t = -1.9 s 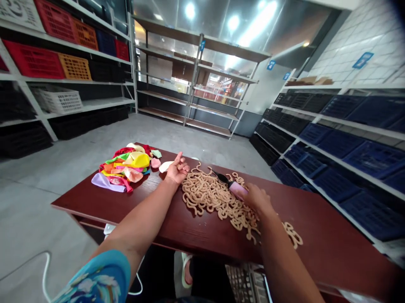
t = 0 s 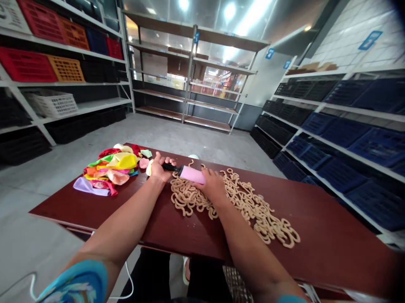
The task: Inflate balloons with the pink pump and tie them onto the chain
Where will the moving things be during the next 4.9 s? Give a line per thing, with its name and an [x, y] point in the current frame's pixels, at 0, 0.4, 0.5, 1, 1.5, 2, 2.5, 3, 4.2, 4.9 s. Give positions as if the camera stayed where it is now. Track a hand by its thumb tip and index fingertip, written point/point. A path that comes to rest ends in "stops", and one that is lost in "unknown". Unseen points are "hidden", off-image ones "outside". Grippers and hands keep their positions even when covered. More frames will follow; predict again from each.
pale yellow balloon: [149, 167] [153, 153] [154, 150] [136, 117] [172, 125] [133, 90] [167, 124] [135, 72] [148, 91] [125, 71]
pink hand pump: [193, 175] [199, 171] [200, 170] [213, 170] stops
left hand: [158, 151]/[161, 164] [173, 141]/[171, 140] [173, 140]/[171, 137] [166, 124]/[163, 123] [197, 141]/[194, 141] [169, 114]/[165, 114] [192, 143]/[189, 144] [172, 110]/[166, 109] [183, 122]/[180, 124] [173, 114]/[168, 116]
right hand: [194, 183]/[202, 169] [198, 182]/[206, 171] [199, 181]/[207, 170] [216, 176]/[217, 171] [208, 176]/[213, 171] stops

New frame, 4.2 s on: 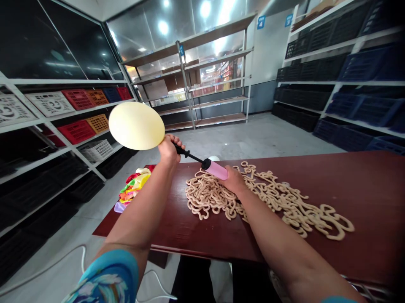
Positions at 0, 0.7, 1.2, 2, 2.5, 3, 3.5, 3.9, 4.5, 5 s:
pale yellow balloon: [137, 125] [115, 120] [156, 135] [123, 124] [152, 131] [114, 119] [152, 133] [93, 110] [149, 136] [109, 123]
left hand: [174, 137]/[171, 140] [162, 134]/[158, 138] [188, 147]/[185, 150] [170, 138]/[167, 141] [185, 145]/[182, 149] [165, 136]/[161, 138] [188, 147]/[184, 151] [156, 133]/[151, 135] [185, 149]/[182, 152] [166, 140]/[161, 142]

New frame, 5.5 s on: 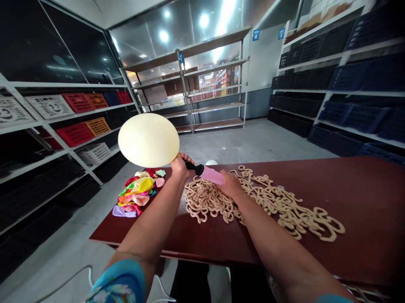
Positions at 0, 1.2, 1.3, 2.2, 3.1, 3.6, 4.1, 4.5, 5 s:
pale yellow balloon: [149, 140] [118, 133] [108, 133] [151, 160] [167, 154] [201, 163] [214, 157] [227, 151] [218, 149]
pink hand pump: [211, 175] [211, 174] [211, 174] [221, 180] [254, 193] [250, 190] stops
left hand: [184, 154]/[181, 157] [167, 151]/[163, 152] [162, 149]/[157, 149] [189, 167]/[185, 168] [185, 174]/[181, 177] unknown
right hand: [216, 183]/[219, 176] [215, 183]/[219, 176] [215, 182]/[219, 175] [205, 184]/[206, 167] [235, 180]/[235, 177] [201, 191]/[203, 178] unknown

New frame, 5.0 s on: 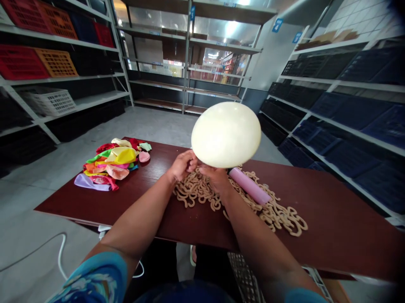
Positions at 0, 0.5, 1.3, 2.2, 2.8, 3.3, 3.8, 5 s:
pale yellow balloon: [226, 135] [175, 131] [196, 123] [201, 128] [213, 136] [191, 127] [219, 135] [195, 137]
left hand: [195, 153]/[192, 159] [170, 147]/[170, 152] [186, 147]/[187, 153] [195, 155]/[196, 161] [192, 154]/[191, 160] [188, 149]/[185, 156] [193, 153]/[188, 159] [193, 158]/[193, 161]
right hand: [201, 168]/[200, 161] [192, 169]/[192, 168] [200, 158]/[200, 157] [199, 157]/[200, 158] [172, 125]/[174, 118] [197, 154]/[196, 158] unknown

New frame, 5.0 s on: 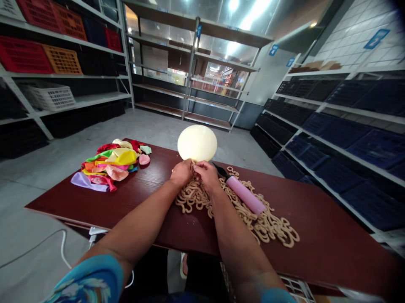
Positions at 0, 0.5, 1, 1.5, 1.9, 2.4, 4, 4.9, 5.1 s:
pale green balloon: [146, 149] [146, 149] [146, 149] [146, 149] [146, 149] [146, 149] [146, 149] [175, 158] [182, 161]
left hand: [193, 164]/[193, 167] [197, 163]/[197, 168] [193, 162]/[193, 166] [192, 162]/[194, 167] [199, 167]/[196, 174] [208, 174]/[201, 180] [175, 151]/[171, 151] unknown
right hand: [194, 166]/[196, 167] [198, 164]/[200, 167] [198, 163]/[197, 162] [196, 164]/[196, 165] [207, 162]/[206, 163] [211, 162]/[209, 164] [196, 168]/[195, 168] stops

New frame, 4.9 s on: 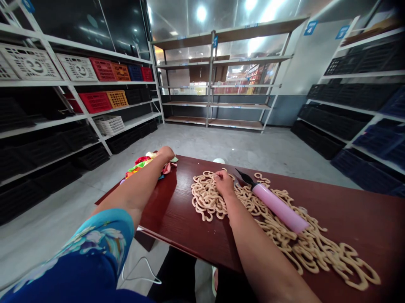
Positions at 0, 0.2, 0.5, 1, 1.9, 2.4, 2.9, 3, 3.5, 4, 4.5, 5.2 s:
pink hand pump: [275, 205] [275, 205] [275, 205] [275, 205] [268, 197] [222, 176] [226, 178] [226, 178] [222, 178] [217, 179] [224, 173] [231, 174]
pale green balloon: [196, 166] [202, 168] [213, 171] [208, 170] [184, 165] [179, 164] [180, 164] [181, 164] [184, 164] [178, 163] [181, 149] [167, 125]
right hand: [216, 176]/[215, 175] [215, 174]/[215, 173] [209, 176]/[212, 167] [218, 173]/[214, 167] [263, 202]/[274, 195] [227, 183]/[228, 170] [230, 184]/[231, 172] [229, 185]/[230, 172] [224, 186]/[227, 173] [218, 188]/[223, 172] [230, 182]/[234, 176] [236, 183]/[240, 176]

